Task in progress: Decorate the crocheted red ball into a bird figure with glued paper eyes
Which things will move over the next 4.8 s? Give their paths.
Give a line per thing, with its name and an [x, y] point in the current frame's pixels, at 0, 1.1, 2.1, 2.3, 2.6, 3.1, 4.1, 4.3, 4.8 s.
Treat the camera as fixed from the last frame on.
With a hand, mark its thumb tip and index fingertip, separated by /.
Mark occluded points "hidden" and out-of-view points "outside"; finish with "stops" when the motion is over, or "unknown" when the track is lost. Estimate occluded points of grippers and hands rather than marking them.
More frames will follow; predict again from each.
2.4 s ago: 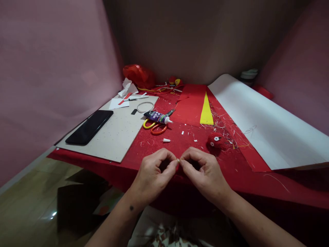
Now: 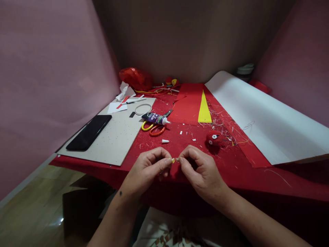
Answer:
red and yellow crocheted ball: [213, 141] [213, 141] [196, 110] [191, 111] [188, 117] [188, 120] [186, 119] stops
small yellow beak piece: [173, 161] [172, 159] [171, 135] [168, 131] [169, 129] [172, 127] [182, 118] stops
left hand: [174, 159]/[171, 164] [173, 156]/[169, 165] [171, 133]/[169, 140] [168, 128]/[166, 134] [170, 128]/[169, 132] [171, 129]/[172, 131] [173, 122]/[182, 125] stops
right hand: [182, 158]/[182, 167] [222, 143]/[217, 127] [208, 111]/[193, 102] [201, 110]/[188, 104] [199, 116]/[185, 109] [197, 119]/[184, 111] [194, 114]/[186, 113] stops

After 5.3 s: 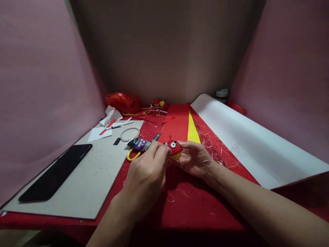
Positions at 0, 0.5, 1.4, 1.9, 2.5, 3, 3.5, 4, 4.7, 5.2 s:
red and yellow crocheted ball: [175, 150] [174, 149] [176, 148] [175, 148] [175, 150] [175, 148] [175, 149] [176, 147] [177, 146] [191, 135]
small yellow beak piece: [170, 150] [169, 151] [172, 152] [175, 150] [173, 153] [172, 151] [173, 152] [173, 151] [176, 147] [190, 134]
left hand: [162, 157]/[169, 158] [165, 154]/[169, 155] [164, 156]/[169, 153] [169, 156]/[171, 155] [170, 156]/[173, 158] [169, 155]/[172, 157] [170, 156]/[172, 159] [169, 156]/[171, 155] [164, 153]/[166, 151] [136, 153]/[141, 144]
right hand: [180, 146]/[174, 144] [180, 144]/[174, 143] [183, 143]/[175, 142] [182, 143]/[176, 142] [180, 144]/[175, 144] [180, 143]/[173, 142] [180, 145]/[176, 143] [181, 143]/[177, 141] [183, 141]/[177, 141] [196, 130]/[190, 129]

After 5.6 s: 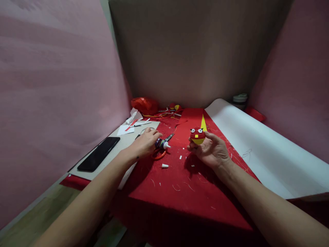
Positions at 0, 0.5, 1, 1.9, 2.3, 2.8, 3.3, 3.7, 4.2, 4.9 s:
red and yellow crocheted ball: [197, 136] [194, 145] [202, 151] stops
small yellow beak piece: [196, 137] [187, 149] [193, 156] hidden hidden hidden hidden hidden hidden hidden
dark purple glue tube: [159, 143] [160, 144] [158, 140] [135, 151] [138, 158] [143, 159] [145, 160] stops
small white glue cap: [165, 165] [165, 165] [165, 165] [167, 158] [165, 155] [167, 155] [169, 156] stops
left hand: [155, 142]/[162, 141] [161, 144]/[162, 145] [157, 141]/[160, 141] [139, 157]/[144, 148] [144, 166]/[148, 158] [147, 169]/[152, 159] [147, 168]/[150, 161] [149, 168]/[151, 160] [148, 168]/[154, 158] [149, 167]/[153, 158]
right hand: [202, 132]/[197, 132] [194, 141]/[193, 137] [198, 147]/[202, 134] [167, 159]/[168, 163] [163, 155]/[165, 159] [166, 156]/[169, 159] [168, 157]/[171, 161] [169, 157]/[172, 160] [171, 158]/[171, 161] [172, 158]/[171, 160]

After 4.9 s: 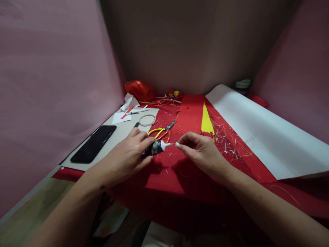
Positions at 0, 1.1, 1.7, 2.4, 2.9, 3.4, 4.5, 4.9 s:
red and yellow crocheted ball: [209, 137] [209, 137] [209, 137] [209, 137] [209, 137] [209, 137] [223, 98] [213, 110]
small yellow beak piece: hidden hidden hidden hidden [200, 143] [200, 143] [219, 102] [215, 111]
dark purple glue tube: [154, 148] [155, 149] [155, 149] [148, 136] hidden hidden [129, 115] [129, 115]
small white glue cap: [178, 145] [178, 147] [177, 147] [162, 131] hidden hidden [144, 110] [144, 110]
left hand: [155, 156]/[158, 146] [156, 155]/[158, 147] [156, 156]/[163, 144] [144, 143]/[151, 132] unknown
right hand: [180, 146]/[179, 148] [181, 147]/[180, 150] [179, 148]/[178, 150] [186, 140]/[183, 132] [226, 136]/[224, 124] [212, 139]/[217, 130] [230, 99]/[221, 98] [220, 110]/[213, 107]

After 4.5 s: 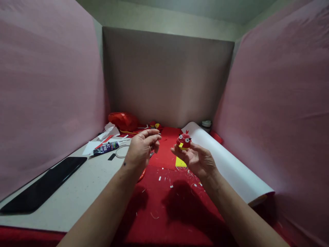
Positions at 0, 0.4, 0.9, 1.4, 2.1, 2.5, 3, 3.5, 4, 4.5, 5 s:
red and yellow crocheted ball: [184, 142] [180, 148] [179, 151] [176, 153] stops
small yellow beak piece: [181, 145] [182, 149] [181, 151] [177, 153] [175, 155] stops
left hand: [161, 136]/[158, 133] [165, 147]/[162, 145] [170, 153]/[171, 155] [171, 156]/[173, 156] [174, 158]/[175, 157] [172, 158]/[174, 157] stops
right hand: [190, 142]/[185, 140] [186, 148]/[182, 144] [184, 149]/[180, 147] [181, 152]/[178, 150] [180, 154]/[178, 151] [180, 154]/[179, 153] [179, 153]/[177, 151] stops

